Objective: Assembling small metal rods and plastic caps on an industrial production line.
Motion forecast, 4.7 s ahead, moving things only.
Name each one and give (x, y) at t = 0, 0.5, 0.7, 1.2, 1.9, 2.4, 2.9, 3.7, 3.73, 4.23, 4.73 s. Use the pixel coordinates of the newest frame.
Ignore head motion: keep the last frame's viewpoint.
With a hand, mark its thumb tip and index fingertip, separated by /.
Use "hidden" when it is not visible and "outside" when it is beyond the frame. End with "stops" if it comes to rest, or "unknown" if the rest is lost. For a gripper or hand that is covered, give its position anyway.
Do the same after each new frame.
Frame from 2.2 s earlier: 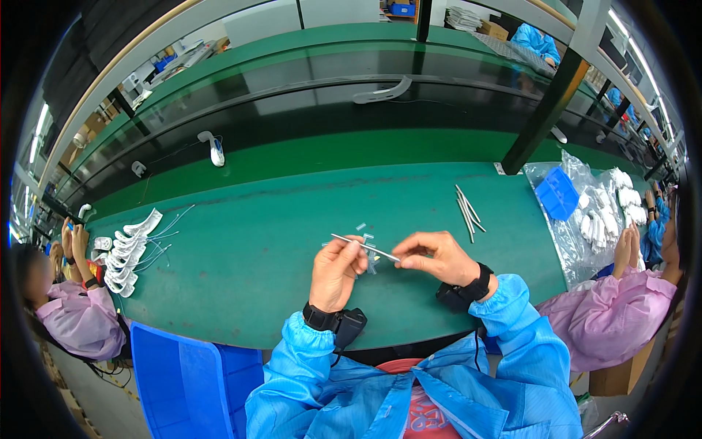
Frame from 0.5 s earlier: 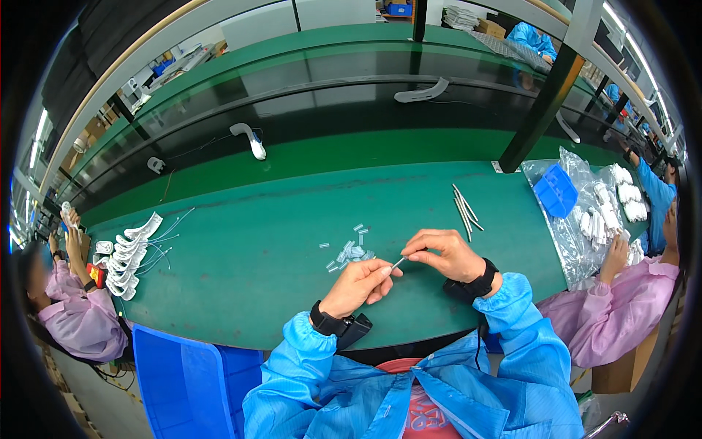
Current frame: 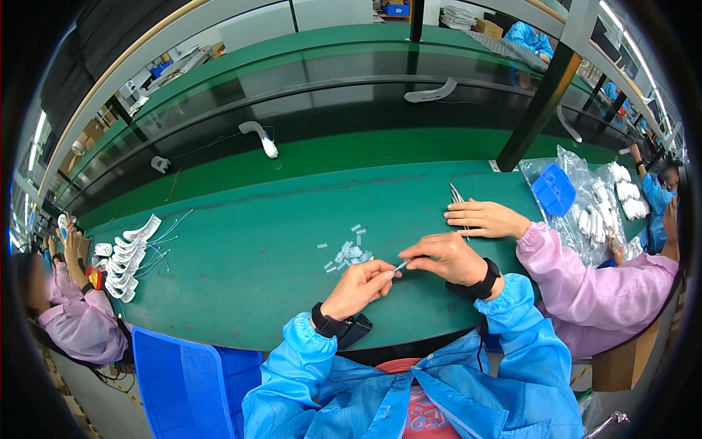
thin metal rod: (395, 270) (399, 279) (452, 262) (491, 232) stops
thin metal rod: hidden hidden hidden hidden hidden hidden hidden hidden hidden (565, 237) (475, 228)
left hand: (392, 272)/(400, 276) (392, 275)/(397, 276) (372, 254)/(377, 251) (350, 244)/(355, 240) (360, 249)/(365, 247) (361, 247)/(361, 238) (365, 253)/(366, 250) (374, 263)/(372, 258) (374, 262)/(372, 258) (372, 267)/(373, 264) (397, 253)/(401, 250)
right hand: (411, 268)/(405, 259) (417, 276)/(414, 269) (473, 262)/(474, 256) (413, 264)/(408, 256) (369, 256)/(368, 252) (373, 255)/(381, 250) (371, 261)/(376, 254) (411, 260)/(412, 256) (425, 254)/(427, 249) (567, 249)/(566, 248) (488, 244)/(478, 241)

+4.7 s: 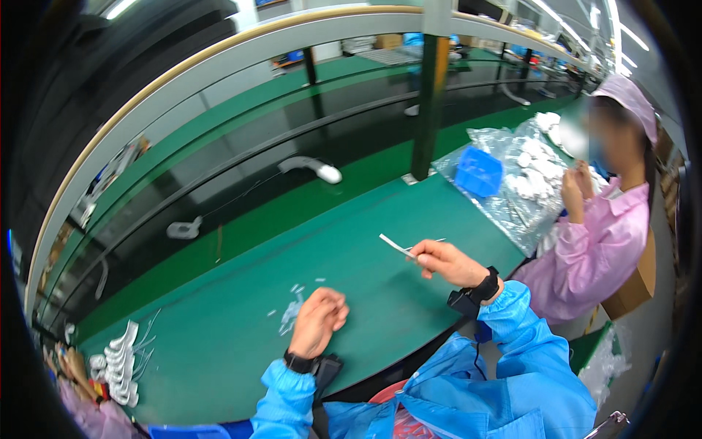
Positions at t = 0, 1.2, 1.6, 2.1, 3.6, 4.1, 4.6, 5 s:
thin metal rod: (401, 249) (350, 275) (340, 289) (340, 295) (338, 298) (337, 297) (344, 302) (345, 302)
left hand: (333, 300)/(337, 296) (332, 290)/(339, 281) (320, 288)/(330, 288) (322, 288)/(332, 291) (326, 294)/(329, 290) (326, 295)/(329, 290) (327, 288)/(336, 289) (353, 304)/(355, 296)
right hand: (419, 259)/(410, 259) (352, 278)/(346, 282) (353, 292)/(352, 288) (351, 296)/(351, 290) (342, 295)/(341, 302) (341, 297)/(341, 298) (341, 294)/(341, 298) (353, 297)/(348, 288)

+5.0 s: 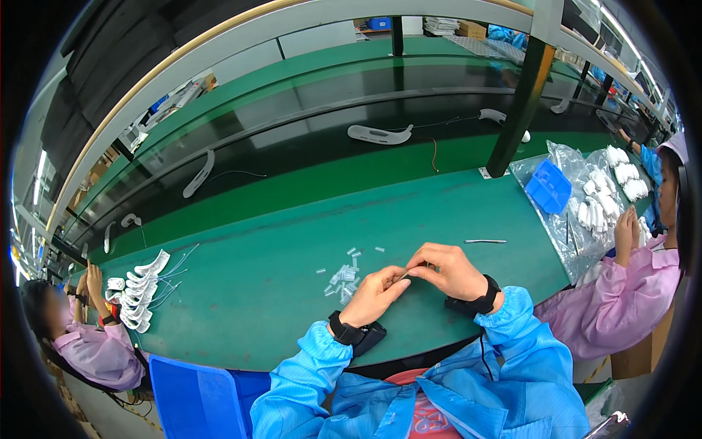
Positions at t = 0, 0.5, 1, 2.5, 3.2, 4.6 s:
thin metal rod: (401, 277) (407, 274) (406, 274) (372, 257) (370, 258) (499, 187)
left hand: (408, 281)/(411, 273) (403, 280)/(404, 274) (402, 279)/(403, 273) (366, 251)/(368, 254) (369, 252)/(369, 256) (389, 269)/(391, 263)
right hand: (413, 273)/(411, 263) (422, 274)/(420, 265) (421, 274)/(419, 267) (406, 262)/(407, 255) (401, 264)/(404, 257) (525, 245)/(529, 238)

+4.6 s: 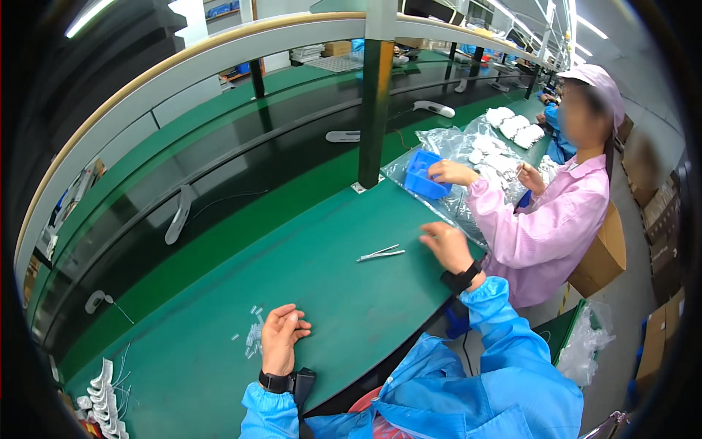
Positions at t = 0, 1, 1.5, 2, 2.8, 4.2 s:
thin metal rod: hidden (316, 298) (206, 307) (227, 303) (256, 308) (257, 311)
left hand: (294, 314)/(295, 307) (306, 318)/(313, 309) (207, 308)/(215, 305) (229, 304)/(235, 301) (259, 306)/(263, 304) (265, 306)/(265, 306)
right hand: (423, 240)/(425, 231) (348, 312)/(347, 303) (273, 309)/(267, 302) (268, 309)/(264, 303) (289, 308)/(285, 302) (287, 306)/(283, 300)

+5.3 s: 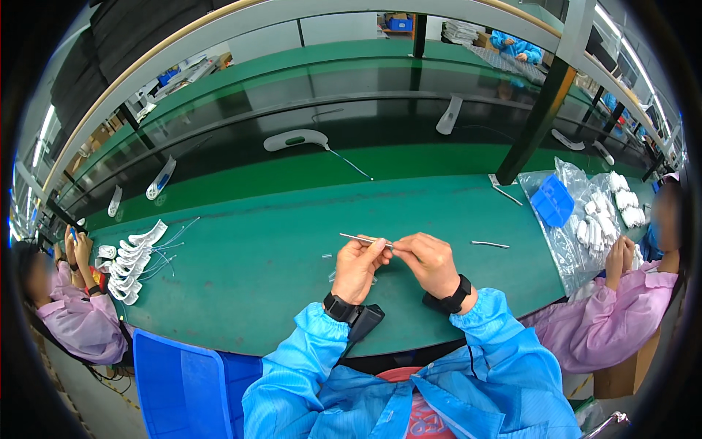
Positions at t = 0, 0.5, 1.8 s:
thin metal rod: (369, 240) (367, 238) (411, 258)
left hand: (379, 240)/(380, 241) (375, 239)/(378, 240) (407, 259)/(415, 261)
right hand: (399, 251)/(400, 245) (395, 251)/(396, 244) (437, 247)/(434, 241)

